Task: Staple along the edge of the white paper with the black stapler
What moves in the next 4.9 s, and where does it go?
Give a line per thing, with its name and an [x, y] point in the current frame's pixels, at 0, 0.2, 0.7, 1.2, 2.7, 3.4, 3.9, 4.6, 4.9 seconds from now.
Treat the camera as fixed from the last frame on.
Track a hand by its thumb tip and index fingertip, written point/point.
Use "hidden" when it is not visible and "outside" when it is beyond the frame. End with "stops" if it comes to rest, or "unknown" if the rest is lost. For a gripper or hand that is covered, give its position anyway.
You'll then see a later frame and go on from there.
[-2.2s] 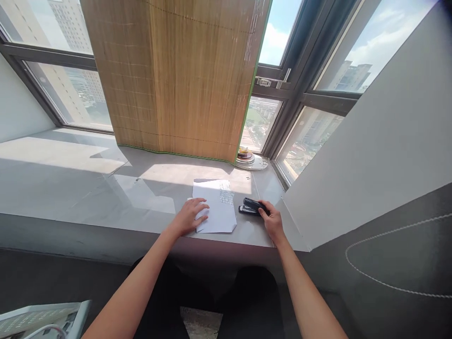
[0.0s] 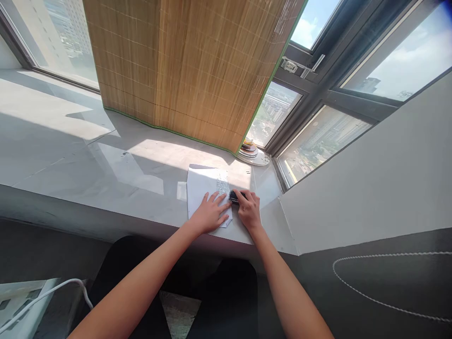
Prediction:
black stapler: [237, 197] [243, 194] [240, 190] [227, 191] [245, 203] [245, 203] [245, 203] [184, 188] [171, 189]
white paper sheets with handwriting: [208, 194] [208, 194] [208, 194] [225, 198] [242, 205] [242, 205] [242, 205] [182, 193] [168, 196]
left hand: [228, 216]/[232, 204] [227, 216]/[231, 205] [164, 176]/[165, 169] [150, 176]/[146, 167] [134, 173]/[131, 162] stops
right hand: [242, 201]/[233, 191] [250, 197]/[246, 186] [242, 196]/[244, 188] [230, 198]/[231, 191] [269, 205]/[267, 208] [270, 205]/[270, 204] [239, 180]/[243, 174] [177, 164]/[189, 156] [169, 161]/[173, 152]

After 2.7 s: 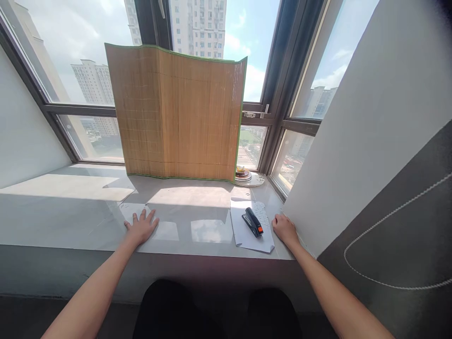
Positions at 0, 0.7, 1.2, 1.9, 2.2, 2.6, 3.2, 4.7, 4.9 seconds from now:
black stapler: [253, 222] [253, 222] [253, 222] [197, 222] [187, 225] [194, 225] [194, 225] [222, 226] [222, 226]
white paper sheets with handwriting: [251, 226] [251, 226] [253, 226] [196, 228] [185, 232] [219, 225] stops
left hand: [156, 218]/[153, 210] [157, 218]/[153, 209] [157, 219]/[154, 210] [158, 219]/[154, 211] [158, 219]/[154, 211] [158, 219]/[154, 210] [166, 220]/[171, 216] [209, 237]/[206, 218] [209, 238]/[205, 217]
right hand: [275, 219]/[275, 223] [275, 218]/[275, 218] [242, 203]/[245, 197] [188, 203]/[196, 194] [181, 202]/[183, 193] [191, 215]/[183, 211] [218, 215]/[212, 210] [227, 229]/[234, 233] [228, 229]/[233, 232]

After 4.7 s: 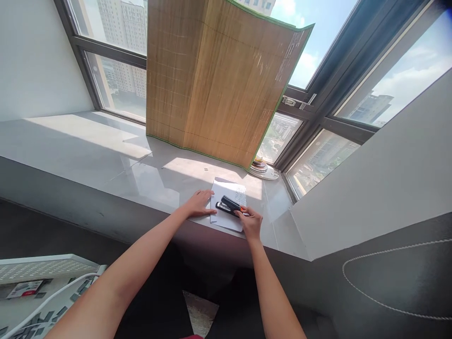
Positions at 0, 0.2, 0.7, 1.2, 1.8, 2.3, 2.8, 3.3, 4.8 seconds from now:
black stapler: [230, 206] [230, 206] [230, 206] [229, 203] [220, 197] [230, 205] [232, 205] stops
silver strip of staples: hidden hidden hidden hidden [194, 202] [199, 206] [180, 184] [165, 166] [165, 166]
left hand: [217, 213]/[216, 195] [216, 213]/[215, 194] [216, 213]/[216, 194] [207, 186]/[209, 183] [183, 189]/[201, 185] [189, 186]/[209, 184] [204, 175]/[214, 178] [190, 190]/[185, 183] [207, 176]/[208, 178]
right hand: [236, 210]/[241, 215] [236, 210]/[240, 214] [237, 210]/[239, 210] [227, 206]/[228, 205] [222, 202]/[221, 196] [215, 205]/[215, 201] [225, 205]/[220, 203] [267, 195]/[264, 195] [254, 199]/[256, 196]

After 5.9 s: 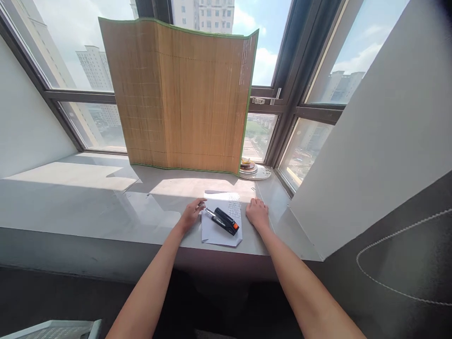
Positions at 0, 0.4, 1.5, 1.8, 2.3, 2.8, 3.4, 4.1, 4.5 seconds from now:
black stapler: [225, 220] [225, 220] [225, 220] [225, 220] [224, 222] [223, 220] [233, 219] [252, 220] [249, 217]
left hand: [203, 206]/[206, 202] [208, 212]/[212, 211] [210, 212]/[213, 212] [207, 210]/[208, 207] [205, 213]/[206, 208] [207, 221]/[216, 210] [208, 215]/[212, 215] [210, 216]/[214, 218] [225, 220]/[228, 219]
right hand: [250, 205]/[251, 203] [251, 205]/[251, 203] [251, 204]/[251, 203] [251, 205]/[251, 203] [229, 221]/[227, 214] [225, 228]/[224, 220] [237, 224]/[235, 214] [252, 220]/[248, 211] [253, 219]/[246, 209]

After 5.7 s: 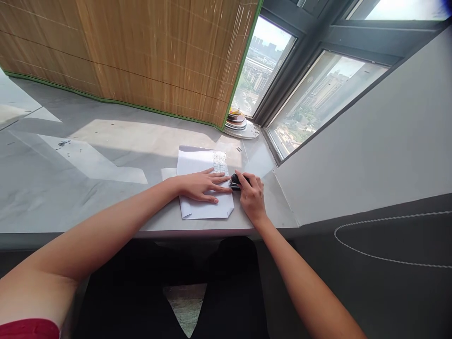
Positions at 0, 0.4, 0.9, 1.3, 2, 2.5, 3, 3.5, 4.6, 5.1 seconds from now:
black stapler: [239, 182] [238, 182] [237, 182] [241, 179] [239, 178] [198, 172] [235, 180] [238, 186] [131, 171] [159, 174]
white paper sheets with handwriting: [205, 184] [205, 184] [205, 184] [205, 184] [205, 184] [205, 186] [240, 194] [238, 193] [135, 182] [161, 182]
left hand: [215, 198]/[223, 188] [218, 203]/[232, 193] [218, 203]/[232, 193] [218, 203]/[232, 193] [177, 146]/[183, 141] [167, 150]/[171, 147] [168, 151]/[172, 147] [169, 151]/[172, 147] [87, 157]/[97, 152] [84, 156]/[95, 152]
right hand: [243, 185]/[235, 170] [242, 184]/[234, 173] [240, 187]/[228, 176] [248, 183]/[243, 170] [246, 182]/[247, 175] [202, 178]/[203, 173] [238, 184]/[242, 178] [233, 163]/[237, 150] [131, 146]/[144, 131] [165, 151]/[180, 139]

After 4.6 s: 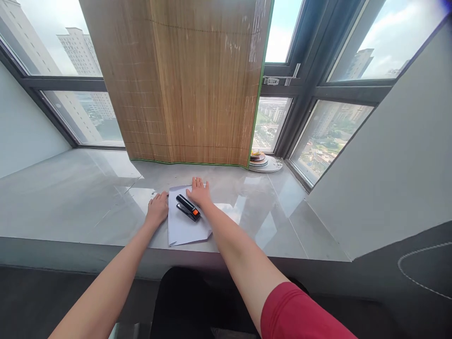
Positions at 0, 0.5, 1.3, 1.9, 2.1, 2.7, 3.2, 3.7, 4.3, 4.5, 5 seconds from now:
black stapler: [188, 207] [206, 208] [228, 206] [227, 205] [232, 211] [234, 212] [234, 212] [235, 212] [233, 212] [235, 212] [234, 215]
white paper sheets with handwriting: [189, 216] [207, 214] [229, 212] stops
left hand: [165, 200]/[169, 196] [164, 199]/[168, 196] [212, 215]/[215, 209] [212, 215]/[212, 209] [212, 216]/[212, 207] [213, 217]/[212, 208] [214, 217]/[212, 208] [208, 211]/[213, 208] [207, 206]/[209, 206] [206, 205]/[210, 201] [192, 206]/[200, 198]
right hand: [187, 189]/[194, 178] [208, 191]/[218, 180] [225, 189]/[233, 180] [228, 215]/[230, 209] [238, 217]/[236, 208] [251, 208]/[248, 208] [248, 209]/[241, 209] [248, 209]/[242, 209] [245, 209]/[242, 208] [236, 221]/[238, 211] [237, 222]/[236, 216]

